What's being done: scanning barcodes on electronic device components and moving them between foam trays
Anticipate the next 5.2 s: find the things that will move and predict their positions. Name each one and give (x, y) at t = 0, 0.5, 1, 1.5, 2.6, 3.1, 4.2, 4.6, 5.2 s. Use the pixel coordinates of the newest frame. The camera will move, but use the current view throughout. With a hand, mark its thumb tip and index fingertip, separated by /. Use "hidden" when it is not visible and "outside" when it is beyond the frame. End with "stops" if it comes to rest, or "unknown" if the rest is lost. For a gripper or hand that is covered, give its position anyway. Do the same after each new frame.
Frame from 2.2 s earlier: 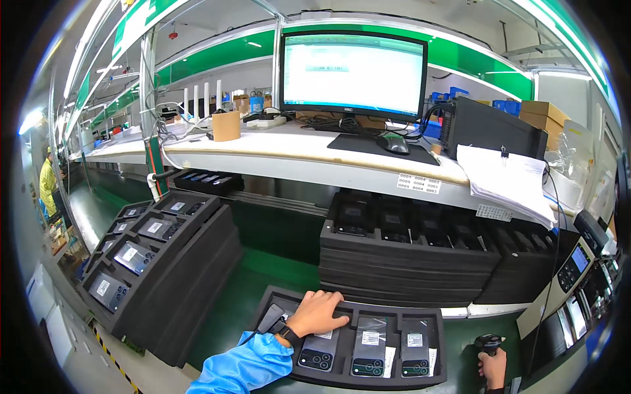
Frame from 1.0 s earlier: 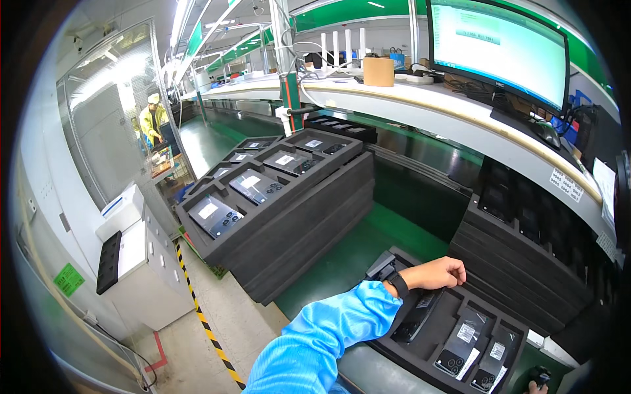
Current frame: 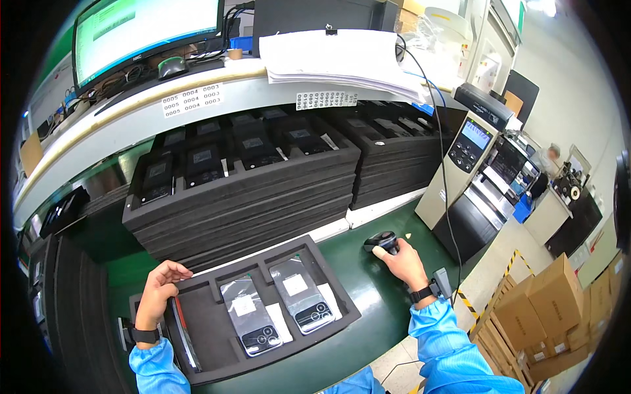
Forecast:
black handheld barcode scanner: (385, 245) (382, 246) (382, 251) (382, 251) (386, 243) (195, 324) (392, 245) stops
phone housing in clear film: (141, 330) (141, 330) (141, 330) (141, 330) (141, 330) (141, 330) (162, 350) (153, 348) (155, 346)
white printed label: hidden (493, 184) (490, 184) (392, 223) hidden hidden hidden hidden hidden
left hand: (174, 295)/(185, 273) (172, 295)/(182, 273) (171, 292)/(181, 271) (180, 293)/(192, 272) (163, 271)/(161, 267) (145, 283)/(153, 285) (171, 303)/(157, 284) (156, 293)/(154, 290) (157, 293)/(156, 294)
right hand: (376, 252)/(392, 248) (380, 247)/(402, 228) (479, 182)/(470, 187) (385, 242)/(384, 253) (391, 258)/(392, 248) (179, 335)/(184, 342) (389, 259)/(391, 255) (391, 249)/(392, 245) (385, 252)/(386, 246)

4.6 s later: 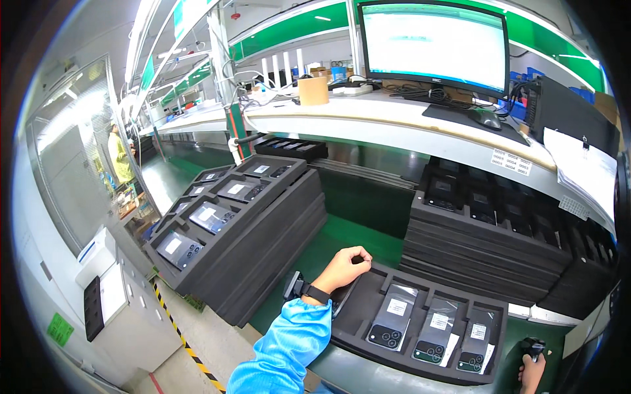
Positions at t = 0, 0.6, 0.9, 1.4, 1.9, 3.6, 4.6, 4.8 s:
right hand: (529, 357)/(532, 354) (528, 354)/(530, 350) (527, 353)/(529, 352) (528, 358)/(531, 355) (526, 360)/(528, 357) (567, 364)/(566, 363) (372, 306)/(380, 295) (365, 302)/(371, 283)

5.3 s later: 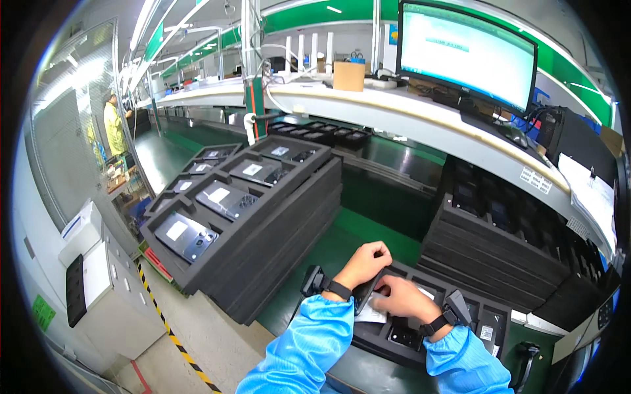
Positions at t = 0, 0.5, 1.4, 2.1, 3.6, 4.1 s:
black foam phone tray: (422, 315) (422, 315) (426, 319) (439, 325) (507, 223) (509, 215)
phone housing in clear film: (407, 330) (407, 330) (407, 330) (410, 314) (503, 206) hidden
phone housing in clear film: (365, 293) (363, 290) (361, 303) (347, 286) (453, 183) hidden
white printed label: (372, 308) (372, 306) (370, 317) (353, 307) hidden hidden
left hand: (389, 259)/(387, 259) (387, 258)/(385, 259) (390, 269)/(385, 269) (320, 293)/(322, 272) (447, 210)/(436, 198) (423, 273)/(426, 272)
right hand: (374, 303)/(378, 291) (376, 299)/(376, 296) (479, 365)/(479, 362) (501, 370)/(510, 365) (559, 252)/(568, 252) (523, 349)/(541, 338)

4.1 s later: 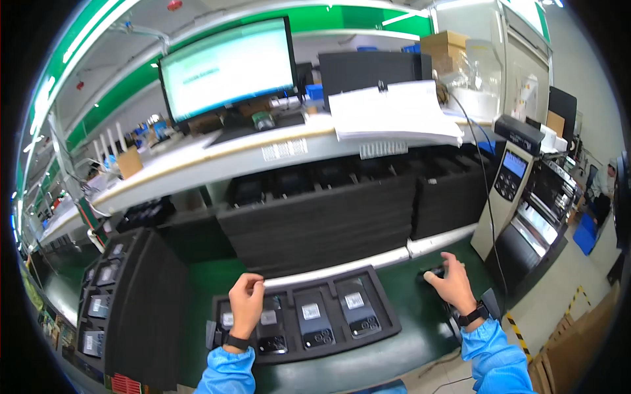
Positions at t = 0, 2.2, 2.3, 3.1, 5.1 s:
black handheld barcode scanner: (436, 278) (420, 276) (420, 277) (418, 277) (420, 286)
left hand: (259, 282)/(261, 280) (370, 281)/(360, 274) (370, 281)/(361, 274) (368, 282)/(358, 272) (369, 279)/(360, 257)
right hand: (428, 276)/(443, 254) (418, 283)/(427, 259) (418, 283)/(426, 259) (415, 284)/(425, 261) (531, 229)/(532, 230)

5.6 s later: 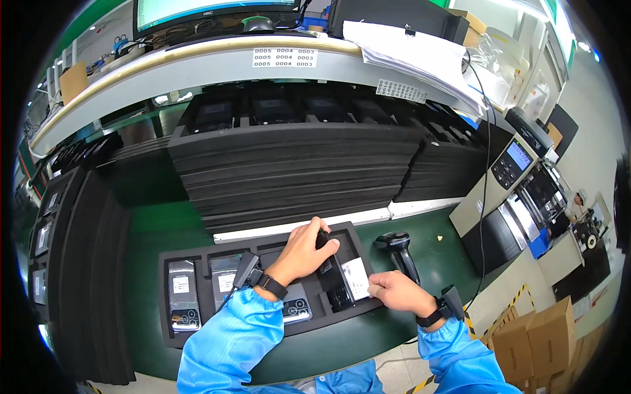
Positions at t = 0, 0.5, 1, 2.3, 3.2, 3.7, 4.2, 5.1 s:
black handheld barcode scanner: (399, 252) (399, 252) (363, 274) (403, 249) stops
phone housing in clear film: (294, 300) (294, 300) (294, 300) (286, 288) (281, 290) stops
left hand: (335, 242)/(325, 231) (336, 259)/(334, 237) (287, 253)/(285, 246) (283, 257)/(292, 250) (289, 249)/(284, 244) (279, 246)/(281, 244) (274, 248)/(279, 243) (282, 256)/(283, 245)
right hand: (370, 291)/(373, 294) (410, 263)/(422, 252) (360, 282)/(345, 276) (399, 259)/(402, 260) (400, 257)/(403, 259) unknown

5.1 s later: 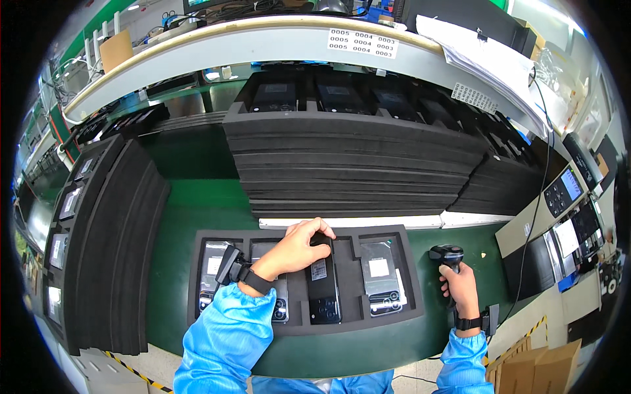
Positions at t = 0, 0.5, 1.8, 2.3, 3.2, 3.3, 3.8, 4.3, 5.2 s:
black handheld barcode scanner: (449, 260) (448, 260) (471, 276) (471, 276) (442, 264) (383, 276) (323, 286) (459, 261) (453, 256)
white printed label: (566, 237) (566, 237) (495, 248) (345, 302) (351, 301) stops
left hand: (328, 251)/(331, 238) (321, 245)/(327, 237) (339, 235)/(330, 234) (340, 240)/(331, 235) (274, 244)/(273, 231) (277, 242)/(274, 228) (280, 241)/(275, 226) (294, 257)/(275, 228) (274, 247)/(260, 237)
right hand: (442, 268)/(444, 270) (441, 269)/(443, 270) (483, 252)/(478, 257) (361, 309)/(380, 316) (435, 268)/(442, 251) (384, 278)/(392, 242) (323, 301)/(336, 256) (457, 270)/(471, 245) (449, 263)/(462, 241)

